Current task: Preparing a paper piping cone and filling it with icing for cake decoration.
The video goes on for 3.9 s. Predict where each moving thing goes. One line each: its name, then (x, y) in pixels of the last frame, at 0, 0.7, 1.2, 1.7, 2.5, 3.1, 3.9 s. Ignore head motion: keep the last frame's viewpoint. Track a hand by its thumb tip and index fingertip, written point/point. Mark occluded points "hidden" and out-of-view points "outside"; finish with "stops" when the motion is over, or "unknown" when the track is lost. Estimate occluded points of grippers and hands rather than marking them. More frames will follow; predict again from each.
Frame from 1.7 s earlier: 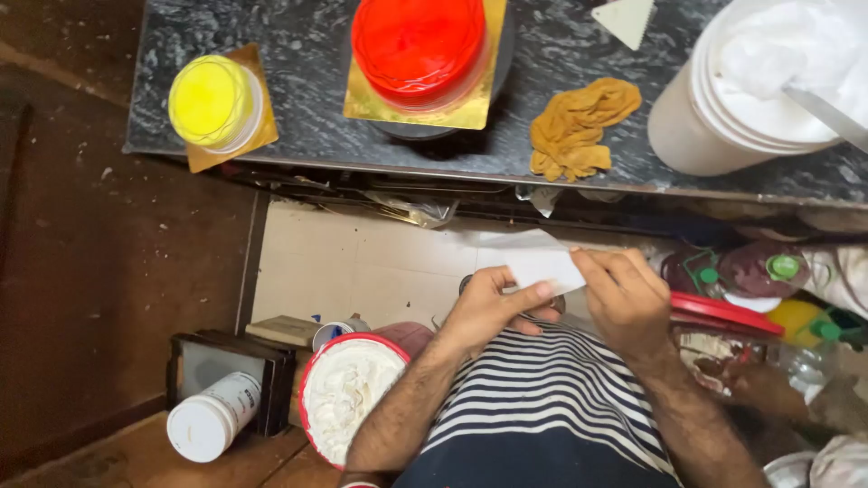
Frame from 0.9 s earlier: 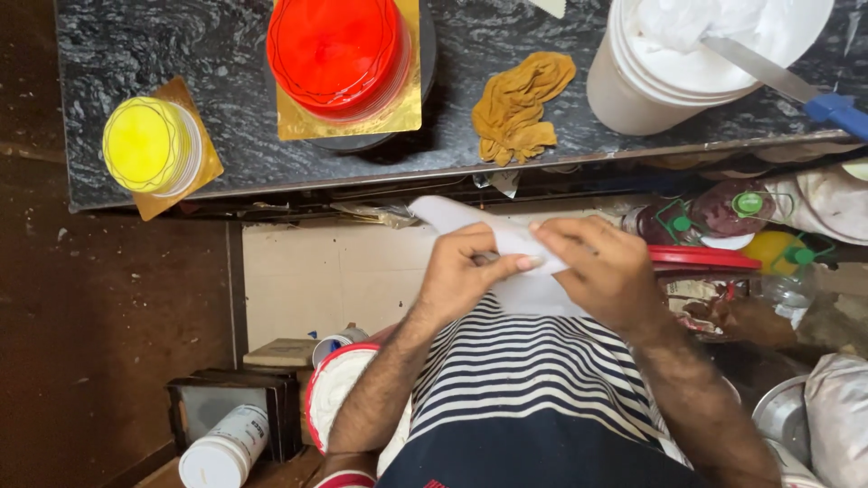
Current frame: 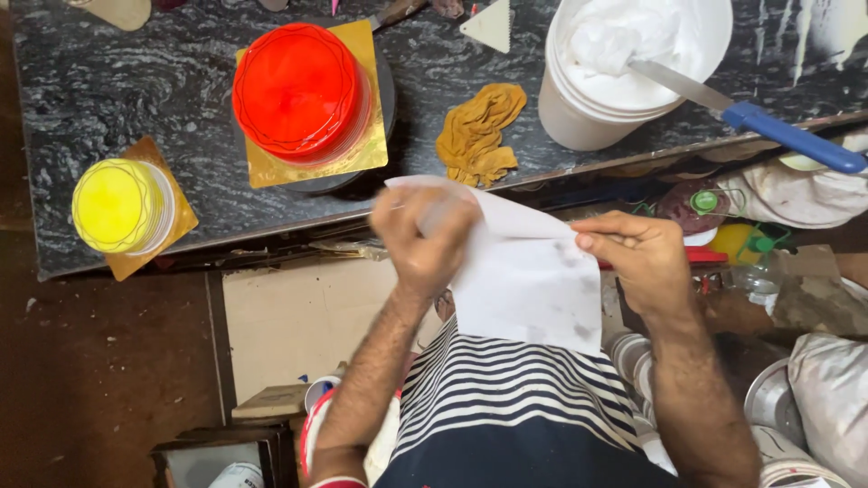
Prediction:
white paper piping cone: (522, 268) (505, 279) (493, 278) (487, 254) (475, 259) (512, 247) (478, 286)
left hand: (485, 229)/(485, 222) (466, 245)/(469, 225) (454, 255)/(444, 217) (433, 237)/(412, 214) (454, 259)/(440, 239) (506, 285)/(494, 256) (456, 249)/(427, 251)
right hand: (581, 243)/(575, 225) (573, 244)/(569, 229) (579, 267)/(570, 253) (579, 257)/(569, 242) (572, 251)/(564, 230) (509, 282)/(498, 266) (505, 307)/(517, 310)

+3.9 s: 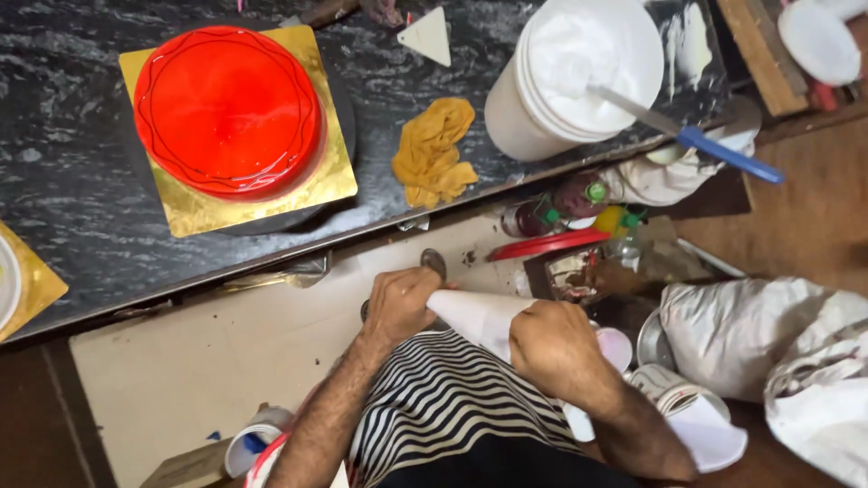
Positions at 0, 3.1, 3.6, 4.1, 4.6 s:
white paper piping cone: (486, 321) (548, 273) (534, 262) (546, 233) (473, 200)
blue-handled palette knife: (685, 134) hidden hidden hidden (601, 127)
left hand: (458, 288)/(428, 294) (527, 263)/(514, 226) (505, 237)/(501, 210) (522, 245)/(496, 190) (488, 239)/(476, 174)

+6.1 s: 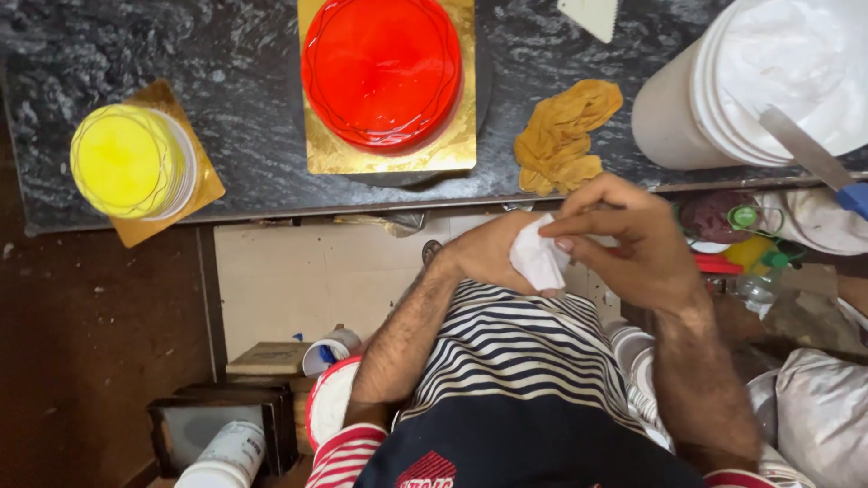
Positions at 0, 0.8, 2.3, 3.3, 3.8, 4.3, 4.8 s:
white paper piping cone: (538, 253) (527, 275) (387, 372) (387, 363) (401, 359) (379, 410) (363, 420)
orange-handled scissors: hidden hidden hidden (347, 230) (345, 380) outside (345, 463)
left hand: (547, 293)/(568, 244) (547, 318)/(566, 277) (364, 348)/(372, 334) (370, 333)/(383, 328) (396, 328)/(408, 314) (386, 389)/(395, 357) (376, 392)/(389, 373)
right hand: (558, 244)/(545, 223) (542, 290)/(530, 271) (470, 177)/(474, 173) (438, 202)/(438, 198) (455, 347)/(460, 332) (451, 431)/(440, 395) (489, 435)/(452, 374)

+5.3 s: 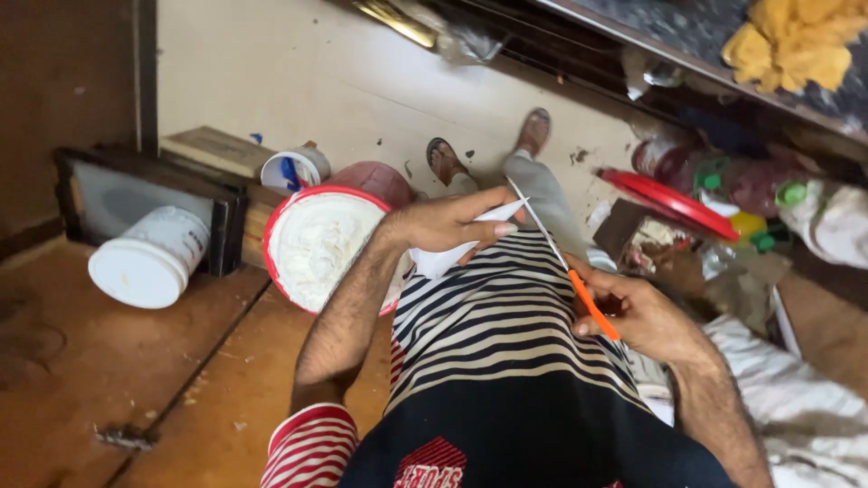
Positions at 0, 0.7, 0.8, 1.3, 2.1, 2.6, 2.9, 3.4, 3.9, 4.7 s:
white paper piping cone: (464, 237) (582, 160) (596, 148) (763, 115) outside outside outside outside stops
orange-handled scissors: (570, 271) outside outside stops
left hand: (508, 231)/(525, 219) (587, 87)/(602, 97) (587, 76)/(605, 85) (719, 63)/(753, 60) (594, 61)/outside (562, 46)/outside (495, 12)/outside (573, 51)/(555, 7) (471, 8)/outside (478, 9)/outside
right hand: (579, 333)/(570, 274) (719, 23)/(737, 20) (700, 38)/outside (818, 114)/(811, 77) outside outside/(860, 27) outside outside outside outside

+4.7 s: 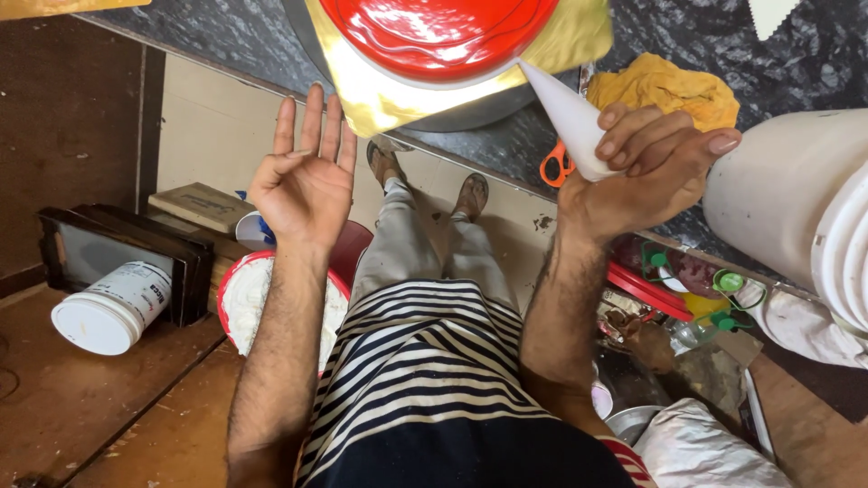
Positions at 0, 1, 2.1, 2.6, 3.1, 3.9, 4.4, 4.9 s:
white paper piping cone: (574, 125) (724, 222) (659, 308) (532, 261) (502, 246) (509, 202) (541, 208) (604, 209)
red cake on gold board: (439, 22) outside outside stops
yellow cake on gold board: (61, 5) (61, 5) (61, 5) outside (70, 29) outside (445, 5) (455, 53)
dark round cake turntable: (464, 115) (398, 118) (398, 118) (398, 118) (398, 118) (398, 118) (398, 118) (454, 167)
left hand: (297, 153)/(289, 94) (326, 100)/(351, 78) outside (58, 40)/(101, 38) (108, 146)/(111, 115) (369, 100)/(378, 80) (359, 88)/(373, 77) (310, 133)/(386, 108)
right hand: (737, 154)/(654, 184) (834, 236)/(779, 279) (738, 319)/(694, 350) (607, 218)/(577, 248) (581, 199)/(546, 235) (555, 139)/(543, 151) (603, 156)/(593, 169) (771, 246)/(673, 259)

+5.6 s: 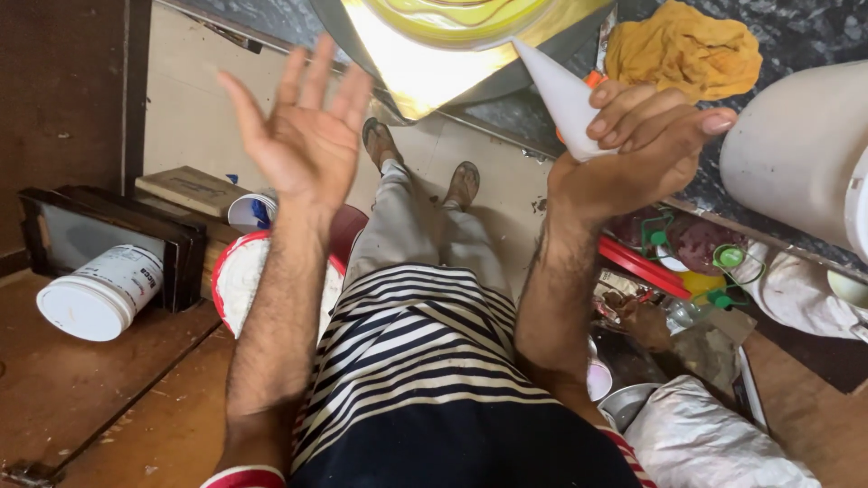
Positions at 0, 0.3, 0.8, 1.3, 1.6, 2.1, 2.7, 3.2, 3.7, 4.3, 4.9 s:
white paper piping cone: (567, 103) (569, 98) (567, 95) (575, 95) (578, 94) (582, 91) (658, 157) (558, 182) (534, 179) (525, 204) (527, 208)
yellow cake on gold board: (454, 14) (451, 13) (450, 11) (454, 11) (453, 10) (452, 4) outside outside stops
dark round cake turntable: (475, 87) (444, 86) (459, 86) (481, 86) (446, 87) (471, 82) (502, 78) (431, 43) stops
left hand: (214, 78)/(304, 41) (218, 92)/(291, 51) (267, 98)/(353, 68) (189, 99)/(267, 43) (200, 91)/(278, 40) (248, 86)/(290, 44) (388, 128)/(376, 61) (580, 184)/(580, 137) (562, 209)/(549, 172) (550, 220)/(555, 173) (551, 234)/(542, 210)
right hand: (740, 135)/(644, 158) (753, 123)/(646, 153) (747, 118)/(644, 149) (743, 121)/(651, 145) (751, 119)/(655, 145) (751, 114)/(656, 141) (825, 252)/(712, 242) (602, 239)/(588, 226) (563, 159)/(565, 130) (836, 207)/outside (560, 167)/(555, 172)

